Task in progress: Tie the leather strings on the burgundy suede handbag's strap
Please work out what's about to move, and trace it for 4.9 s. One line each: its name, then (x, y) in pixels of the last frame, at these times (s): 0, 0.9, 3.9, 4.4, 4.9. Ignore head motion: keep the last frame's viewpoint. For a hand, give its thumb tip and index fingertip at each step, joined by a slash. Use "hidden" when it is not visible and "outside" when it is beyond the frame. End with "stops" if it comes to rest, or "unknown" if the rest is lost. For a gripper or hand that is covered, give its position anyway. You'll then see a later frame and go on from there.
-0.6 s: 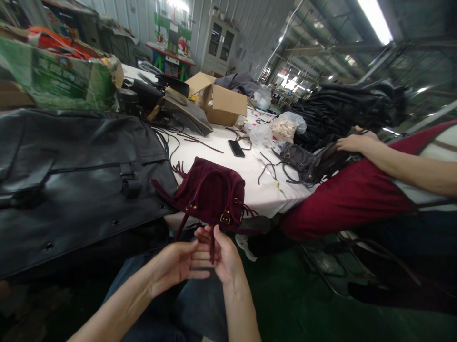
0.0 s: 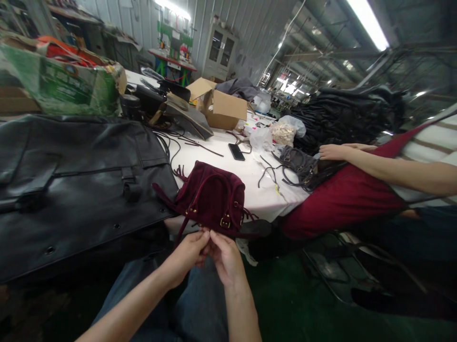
left hand: (214, 230)/(208, 246) (211, 251)/(211, 264) unknown
right hand: (212, 231)/(204, 234) (211, 236)/(204, 232) (265, 226)/(258, 223) (256, 217)/(261, 211) (240, 200)/(237, 203)

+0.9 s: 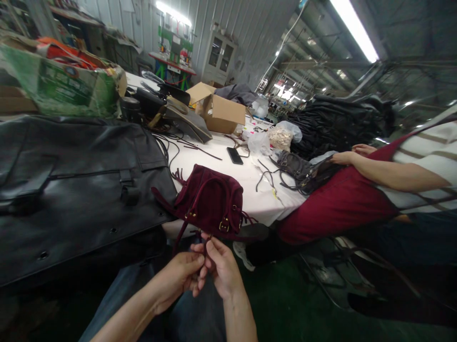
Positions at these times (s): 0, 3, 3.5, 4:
right hand: (209, 241)/(202, 237) (262, 231)/(255, 227) (253, 221)/(258, 215) (237, 204)/(234, 207)

